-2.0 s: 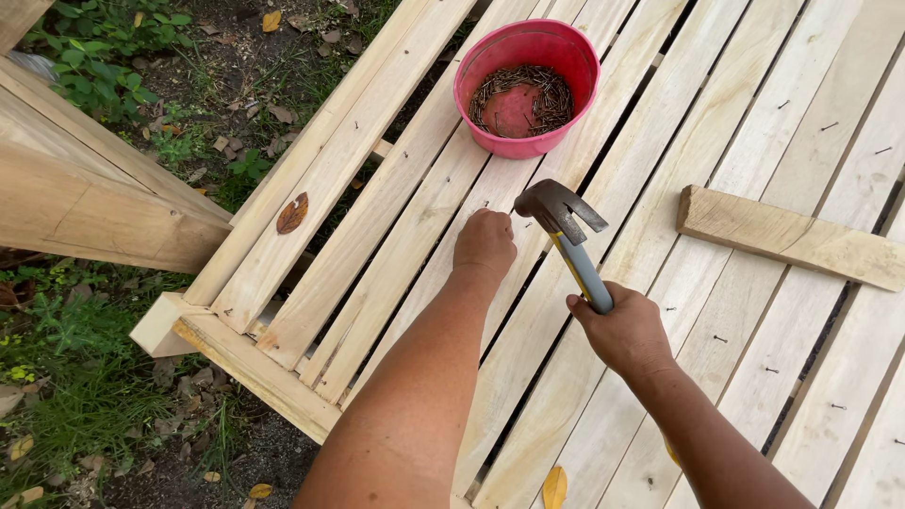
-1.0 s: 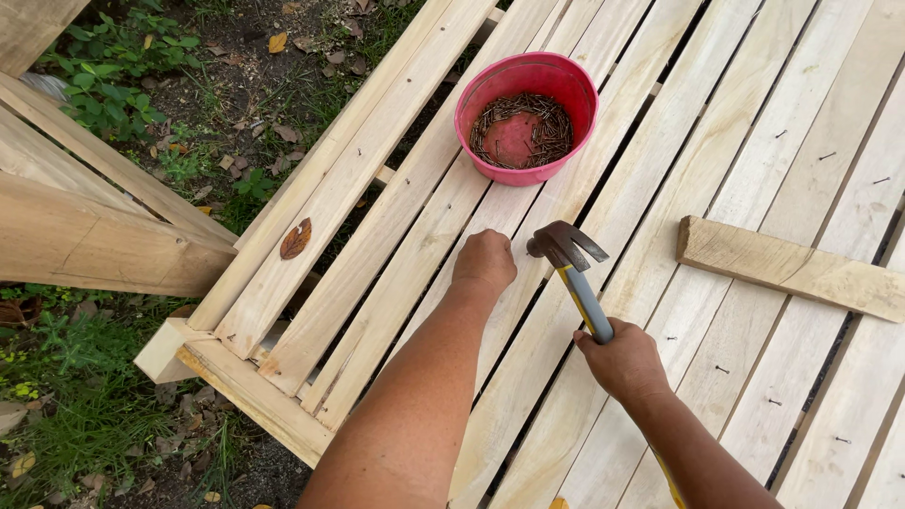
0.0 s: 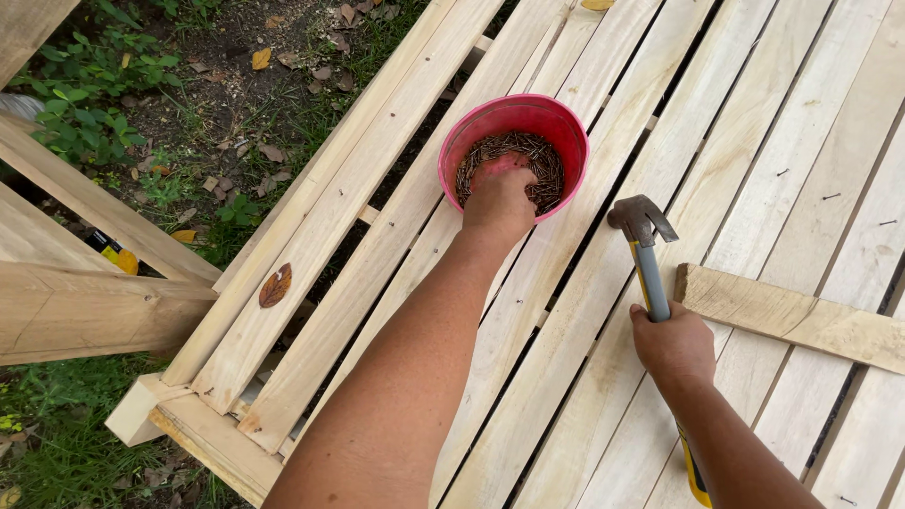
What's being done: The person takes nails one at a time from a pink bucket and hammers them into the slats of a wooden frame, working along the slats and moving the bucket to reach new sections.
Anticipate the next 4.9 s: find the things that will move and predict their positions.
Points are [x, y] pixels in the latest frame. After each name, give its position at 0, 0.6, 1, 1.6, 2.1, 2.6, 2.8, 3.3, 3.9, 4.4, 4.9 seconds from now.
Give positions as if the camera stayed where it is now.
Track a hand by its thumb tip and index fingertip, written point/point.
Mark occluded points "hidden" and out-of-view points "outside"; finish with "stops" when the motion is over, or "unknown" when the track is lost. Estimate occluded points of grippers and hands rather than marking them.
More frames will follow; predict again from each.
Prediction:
claw hammer with grey and yellow handle: [648, 271] [650, 277] [642, 283] [633, 276] [631, 264] [625, 264] [624, 261] [651, 257] [640, 338] [642, 358] [637, 382]
small metal nail: hidden hidden hidden [529, 201] [527, 187] [531, 196] [545, 198] [557, 294] [563, 314] [562, 316] [554, 317]
left hand: [524, 204]/[535, 186] [540, 197]/[549, 187] [560, 224]/[561, 218] [524, 203]/[538, 198] [523, 184]/[535, 177] [528, 195]/[534, 192] [547, 199]/[545, 193] [560, 295]/[560, 290] [566, 316]/[564, 314] stops
right hand: [633, 308]/[647, 324] [643, 309]/[650, 321] [635, 313]/[641, 321] [629, 309]/[637, 316] [628, 301]/[637, 307] [625, 299]/[633, 311] [624, 299]/[631, 312] [633, 301]/[646, 315] [631, 386]/[644, 399] [633, 404]/[647, 418] [633, 425]/[650, 440]

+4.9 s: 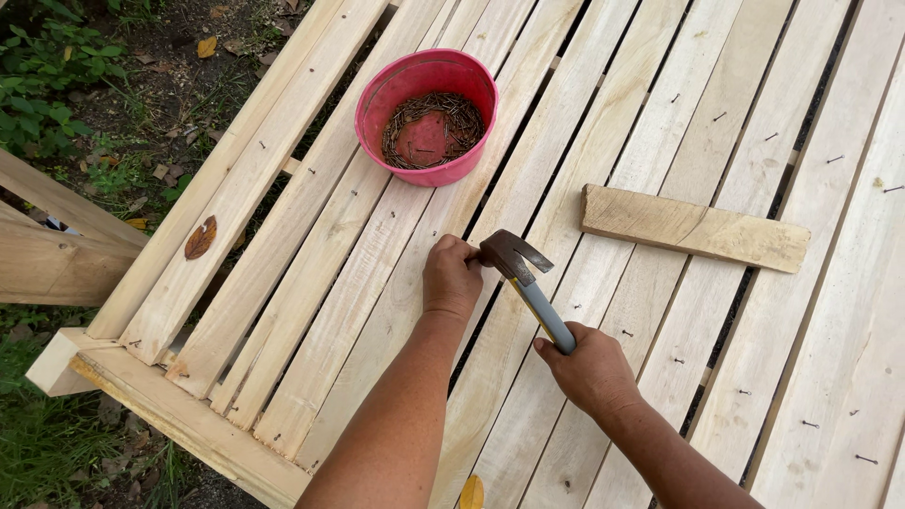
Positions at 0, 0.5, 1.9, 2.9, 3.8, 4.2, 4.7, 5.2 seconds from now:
claw hammer with grey and yellow handle: [540, 305] [539, 303] [553, 284] [558, 230] [558, 229] [558, 228] [561, 224] [582, 257]
small metal nail: [471, 257] [435, 234] [431, 235] hidden hidden hidden hidden hidden
small metal nail: hidden hidden hidden hidden hidden hidden [463, 176] [499, 210]
left hand: [478, 260]/[477, 260] [462, 269]/[467, 267] [458, 266]/[463, 265] [476, 172]/[489, 144] [473, 195]/[482, 181] [482, 182]/[482, 182] [459, 174]/[466, 170] [503, 208]/[501, 203]
right hand: [535, 344]/[556, 361] [535, 336]/[553, 348] [546, 322]/[563, 335] [557, 262]/[563, 278] [555, 264]/[562, 277] [555, 264]/[565, 270] [553, 264]/[566, 271] [564, 306]/[586, 318]

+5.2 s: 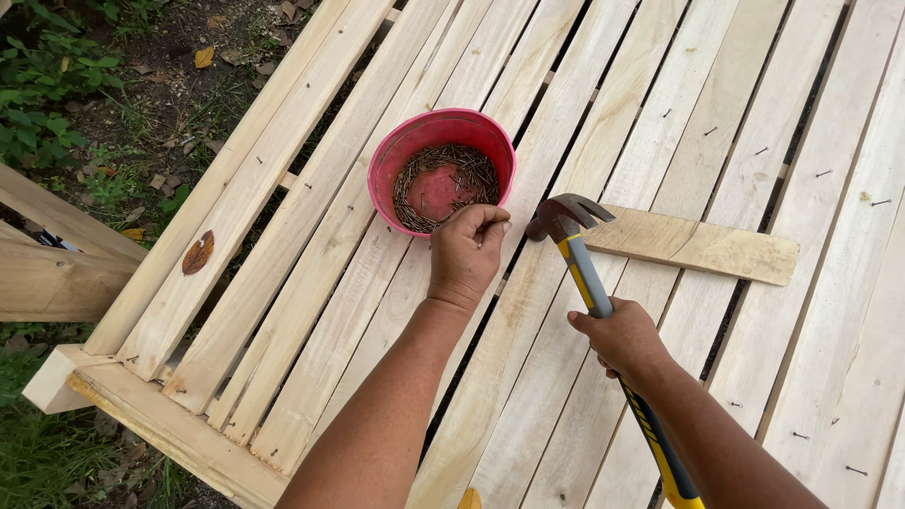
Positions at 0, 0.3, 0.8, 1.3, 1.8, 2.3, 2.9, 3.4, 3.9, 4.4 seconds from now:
claw hammer with grey and yellow handle: [584, 269] [584, 295] [585, 321] [589, 349] [595, 352] [582, 348] [584, 306] [548, 210] [555, 162] [558, 186]
pink bucket of nails: [441, 173] [441, 173] [441, 173] [441, 173] [441, 173] [441, 173] [441, 173] [431, 176] [444, 113] [471, 100]
small metal nail: [502, 223] [515, 284] [516, 288] [514, 291] hidden hidden hidden hidden [469, 268] [469, 268]
left hand: [506, 223]/[505, 217] [524, 287]/[525, 283] [521, 292]/[521, 288] [519, 297]/[519, 294] [501, 306]/[501, 306] [502, 306]/[502, 303] [498, 308]/[497, 304] [462, 249]/[467, 206] [448, 182]/[477, 178] [465, 181]/[482, 181]
right hand: [567, 318]/[589, 329] [570, 343]/[589, 354] [573, 367]/[592, 377] [577, 384]/[593, 392] [578, 376]/[591, 383] [576, 388]/[593, 406] [566, 345]/[580, 361] [515, 242]/[526, 266] [523, 190]/[528, 215] [529, 209]/[532, 228]

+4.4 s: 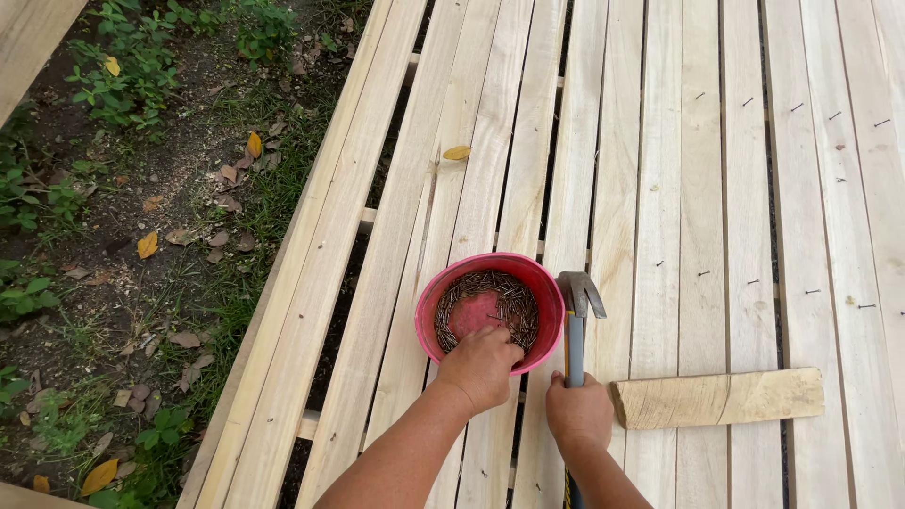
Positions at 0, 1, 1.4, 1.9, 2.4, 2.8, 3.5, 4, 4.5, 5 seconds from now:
claw hammer with grey and yellow handle: [575, 344] [571, 366] [576, 374] [561, 342] [514, 247] [511, 241] stops
pink bucket of nails: [489, 314] [477, 282] [464, 172] [446, 153] stops
left hand: [497, 379]/[511, 372] [488, 341]/[492, 342] [476, 223]/[485, 222] [486, 183]/[489, 183] [444, 181]/[459, 172] [454, 197]/[459, 177] [465, 197]/[475, 194] [448, 173]/[452, 174] [453, 195]/[457, 182] [454, 198]/[474, 168]
right hand: [557, 376]/[562, 390] [556, 396]/[563, 408] [562, 406]/[572, 410] [545, 371]/[558, 377] [499, 282]/[507, 299] [498, 277]/[507, 290] stops

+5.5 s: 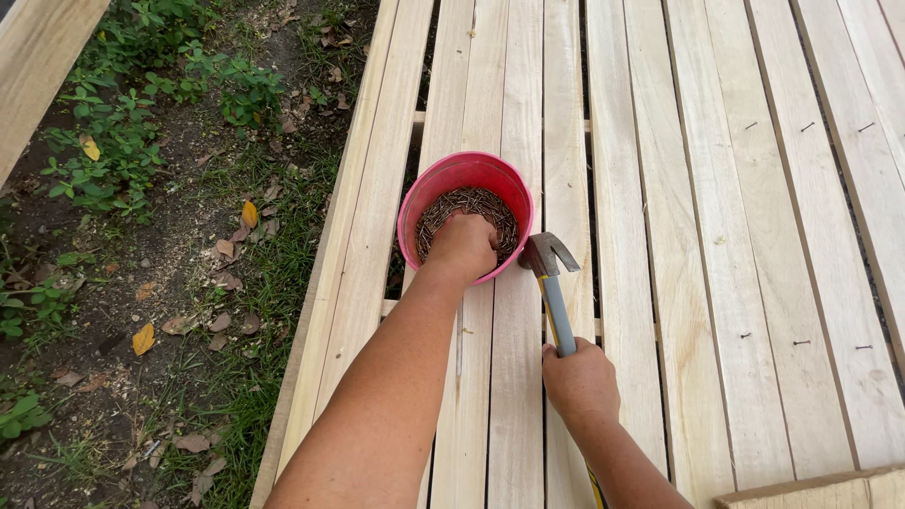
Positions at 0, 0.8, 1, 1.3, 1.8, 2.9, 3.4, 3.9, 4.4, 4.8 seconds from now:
claw hammer with grey and yellow handle: [556, 305] [559, 306] [560, 305] [561, 305] [529, 355] [440, 355] [444, 360] [411, 334] [408, 340] [404, 337]
small metal nail: hidden [473, 242] [477, 238] [472, 228] [441, 233] [358, 295] [357, 296] [361, 301] hidden hidden
left hand: [485, 252]/[499, 243] [470, 245]/[477, 238] [477, 241]/[476, 235] [472, 229]/[472, 226] [439, 233]/[443, 230] [364, 297]/[360, 291] [367, 300]/[366, 299] [368, 302]/[365, 299] [351, 314]/[355, 309] [351, 314]/[354, 307]
right hand: [547, 348]/[556, 361] [549, 347]/[560, 362] [550, 348]/[561, 362] [550, 348]/[563, 365] [517, 402]/[532, 422] [437, 402]/[454, 416] [438, 406]/[454, 422] [404, 376]/[427, 389] [408, 378]/[429, 387] [404, 383]/[426, 391]

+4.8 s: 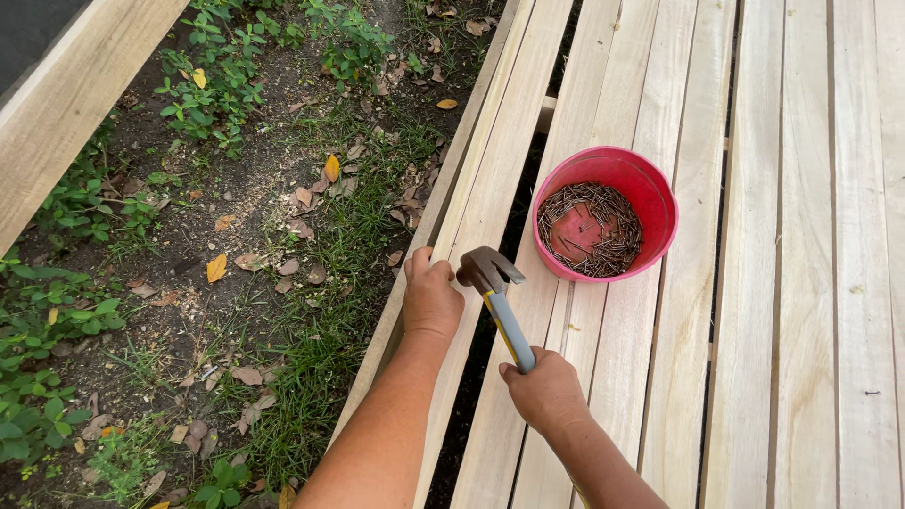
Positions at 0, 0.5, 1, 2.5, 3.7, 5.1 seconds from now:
claw hammer with grey and yellow handle: [506, 320] [504, 319] [543, 338] [599, 357] [601, 354] [589, 336]
small metal nail: hidden hidden [442, 278] hidden [463, 279] [463, 279]
small metal nail: hidden hidden hidden [601, 224] [520, 296] hidden
left hand: [447, 286]/[451, 280] [444, 289]/[448, 285] [440, 279]/[443, 271] [601, 219]/[601, 213] [520, 291]/[522, 290] [504, 319]/[507, 320]
right hand: [502, 365]/[520, 377] [504, 366]/[521, 380] [542, 379]/[553, 394] [603, 400]/[606, 422] [601, 401]/[608, 419] [578, 383]/[593, 403]

